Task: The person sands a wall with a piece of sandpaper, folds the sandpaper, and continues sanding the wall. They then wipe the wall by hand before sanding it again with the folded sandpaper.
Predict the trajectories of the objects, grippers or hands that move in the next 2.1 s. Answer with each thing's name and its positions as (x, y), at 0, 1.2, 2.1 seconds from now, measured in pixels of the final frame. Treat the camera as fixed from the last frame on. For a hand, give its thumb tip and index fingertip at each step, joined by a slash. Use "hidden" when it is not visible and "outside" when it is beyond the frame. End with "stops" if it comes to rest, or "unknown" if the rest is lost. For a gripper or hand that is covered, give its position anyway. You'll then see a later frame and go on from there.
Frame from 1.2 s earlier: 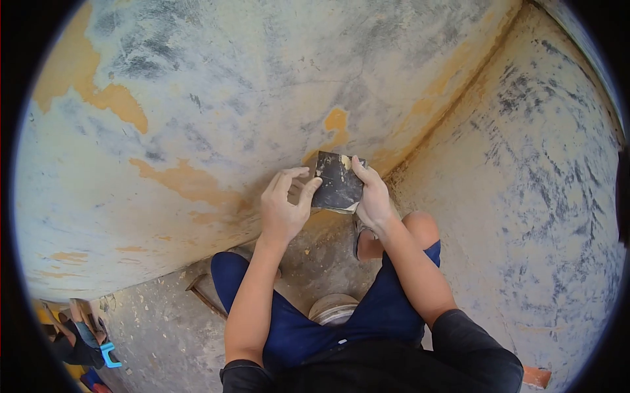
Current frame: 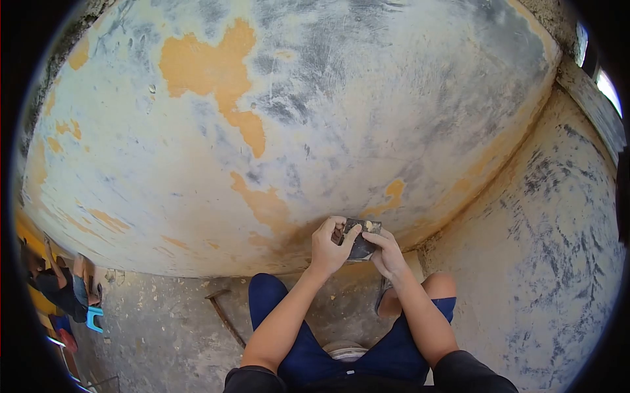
dark folded sandpaper: (360, 239) (330, 228) (285, 191)
left hand: (358, 227)/(347, 225) (317, 219)/(315, 214) (275, 178)/(262, 181)
right hand: (366, 233)/(360, 226) (335, 247)/(355, 218) (300, 211)/(306, 201)

